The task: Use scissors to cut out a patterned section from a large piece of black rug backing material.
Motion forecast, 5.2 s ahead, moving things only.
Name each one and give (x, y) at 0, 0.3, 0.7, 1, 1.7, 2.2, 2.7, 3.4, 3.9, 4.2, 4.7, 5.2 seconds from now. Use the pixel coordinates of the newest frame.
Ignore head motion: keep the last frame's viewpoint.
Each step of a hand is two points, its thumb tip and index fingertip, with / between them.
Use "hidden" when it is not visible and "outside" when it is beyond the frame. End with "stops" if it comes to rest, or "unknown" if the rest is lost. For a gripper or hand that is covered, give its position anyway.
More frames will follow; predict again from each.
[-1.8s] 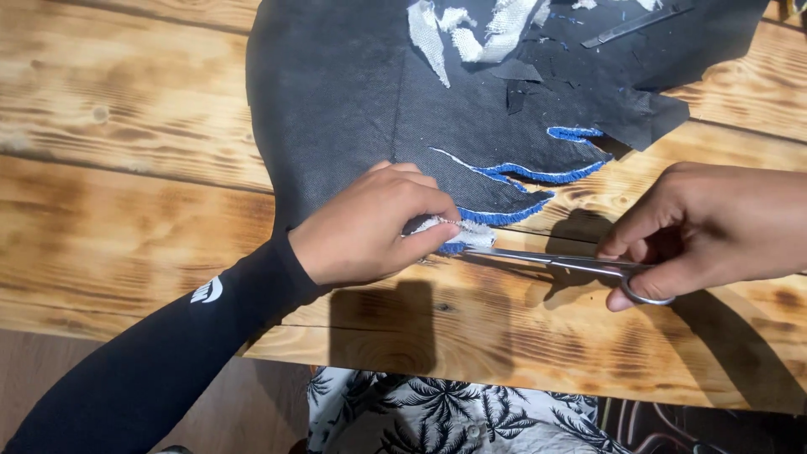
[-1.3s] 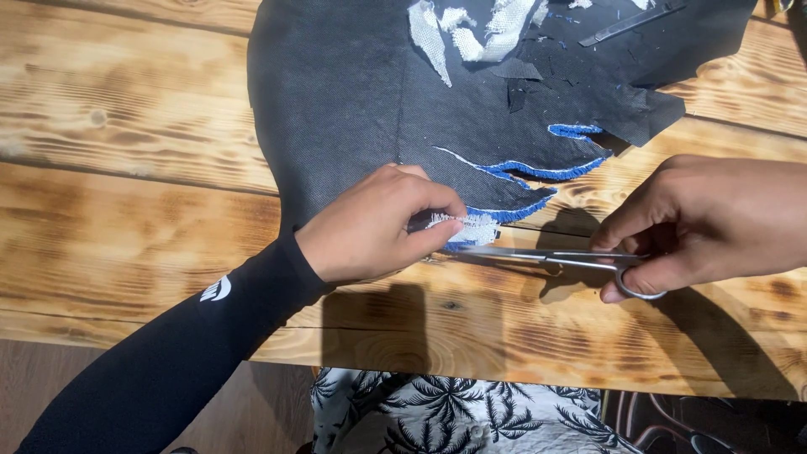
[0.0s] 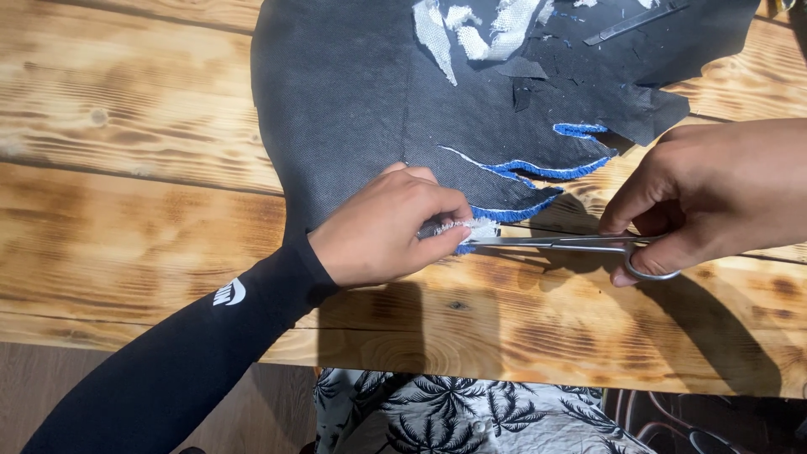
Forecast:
metal scissors: (574, 243) (572, 242) (567, 240) (564, 239) (568, 239) (563, 239) (564, 242) (560, 247) (561, 247) (561, 247) (558, 247) (555, 256)
left hand: (467, 233)/(458, 234) (467, 230)/(460, 230) (469, 224)/(463, 224) (471, 224)/(464, 224) (471, 222)/(463, 223) (471, 224)/(462, 223) (471, 224)/(462, 223) (468, 223)/(460, 223) (468, 225)/(460, 224) (471, 229)/(467, 226) stops
right hand: (642, 281)/(620, 270) (638, 279)/(621, 272) (619, 283)/(607, 269) (619, 281)/(633, 265) (630, 285)/(636, 270) (617, 276)/(625, 265) (633, 288)/(651, 266) (620, 285)/(625, 277) (626, 292)/(625, 278) (619, 294)/(611, 285) (623, 290)/(612, 283) (616, 289)/(600, 279)

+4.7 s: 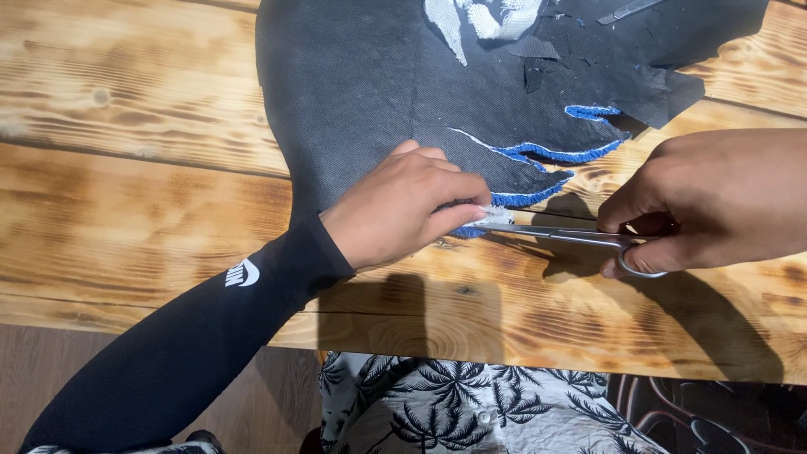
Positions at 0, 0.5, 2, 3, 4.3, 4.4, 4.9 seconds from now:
metal scissors: (567, 236) (564, 245) (561, 235) (554, 235) (545, 236) stops
left hand: (481, 215)/(478, 213) (478, 213)/(476, 207) (477, 218)/(478, 211) (478, 218)/(477, 208) (474, 217)/(473, 208) (474, 216)/(471, 209) (454, 216)/(467, 201)
right hand: (634, 280)/(622, 272) (626, 279)/(609, 269) (629, 269)/(602, 261) (612, 269)/(602, 265) (598, 269)/(572, 252) (594, 271)/(563, 254) (599, 278)/(589, 279)

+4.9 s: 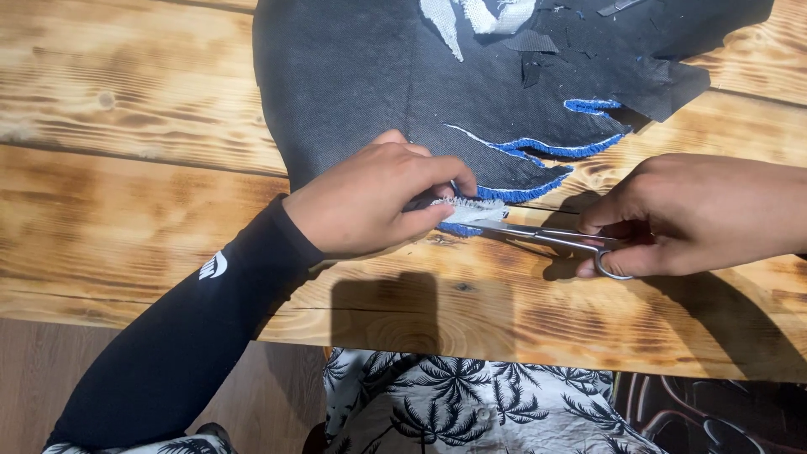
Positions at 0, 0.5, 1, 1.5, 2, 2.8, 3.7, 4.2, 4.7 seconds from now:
metal scissors: (547, 235) (551, 239) (547, 248) (549, 252) (561, 241) (553, 235) stops
right hand: (605, 274)/(596, 274) (598, 284)/(617, 275) (591, 298)/(613, 282) (606, 298)/(613, 292) (609, 297)/(635, 279) (594, 287)/(617, 277) (603, 283)/(596, 277) (607, 274)/(592, 267) (605, 275)/(595, 272)

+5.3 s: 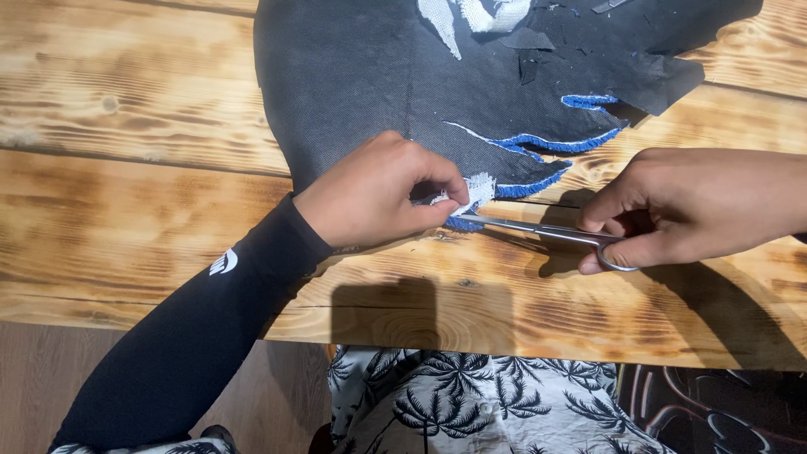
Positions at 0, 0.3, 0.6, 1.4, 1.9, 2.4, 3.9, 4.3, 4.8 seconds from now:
right hand: (594, 273)/(630, 261) (604, 270)/(642, 262) (596, 268)/(633, 261) (603, 261)/(628, 255) (603, 256)/(624, 248) (601, 262)/(642, 249) (591, 262)/(639, 238) (602, 268)/(649, 247) (594, 265)/(644, 235)

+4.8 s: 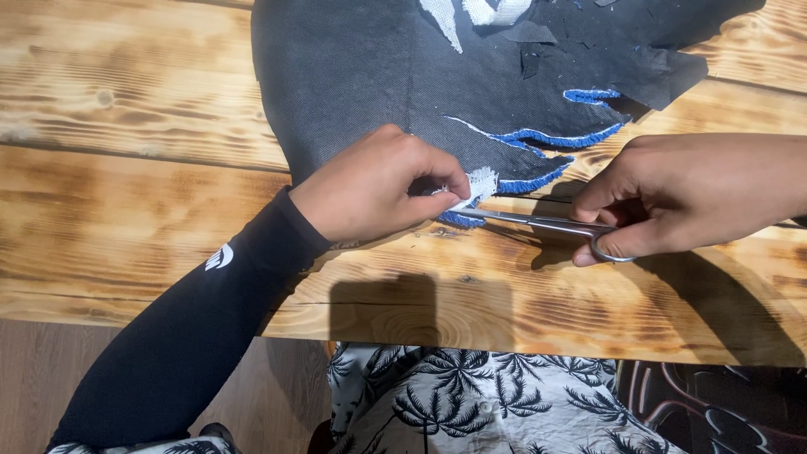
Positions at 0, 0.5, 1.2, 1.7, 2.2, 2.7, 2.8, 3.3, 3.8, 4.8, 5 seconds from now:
left hand: (456, 197)/(463, 194) (454, 198)/(464, 195) (454, 199)/(481, 172) (452, 198)/(474, 169) (453, 196)/(464, 165) (456, 193)/(471, 163) stops
right hand: (594, 262)/(643, 232) (600, 254)/(588, 250) (596, 268)/(634, 249) (602, 264)/(595, 254) (604, 263)/(617, 257) (604, 261)/(597, 256) (606, 261)/(600, 251) (600, 265)/(628, 249) (612, 257)/(651, 233) (609, 256)/(639, 245) (601, 257)/(630, 233)

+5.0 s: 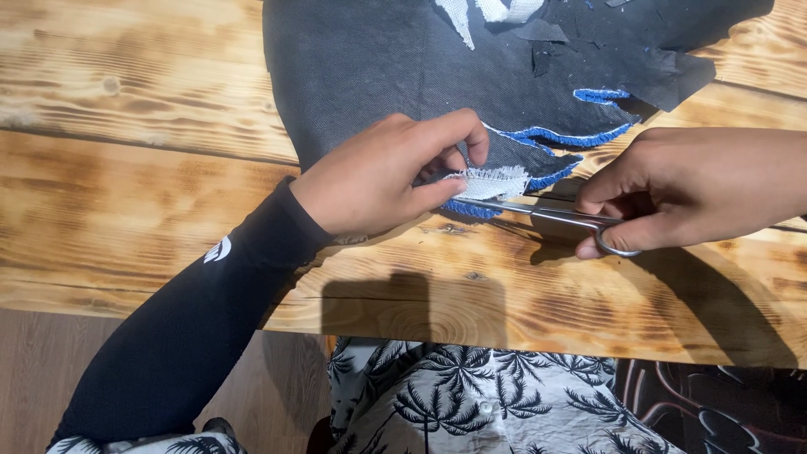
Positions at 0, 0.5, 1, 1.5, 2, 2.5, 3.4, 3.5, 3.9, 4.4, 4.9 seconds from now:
right hand: (604, 258)/(632, 235) (596, 261)/(604, 250) (609, 239)/(599, 240) (595, 261)/(614, 248) (606, 238)/(589, 230) (596, 260)/(597, 244) (600, 247)/(598, 234) (600, 237)/(584, 230) (598, 256)/(602, 249) (600, 259)/(610, 250) (590, 252)/(577, 232)

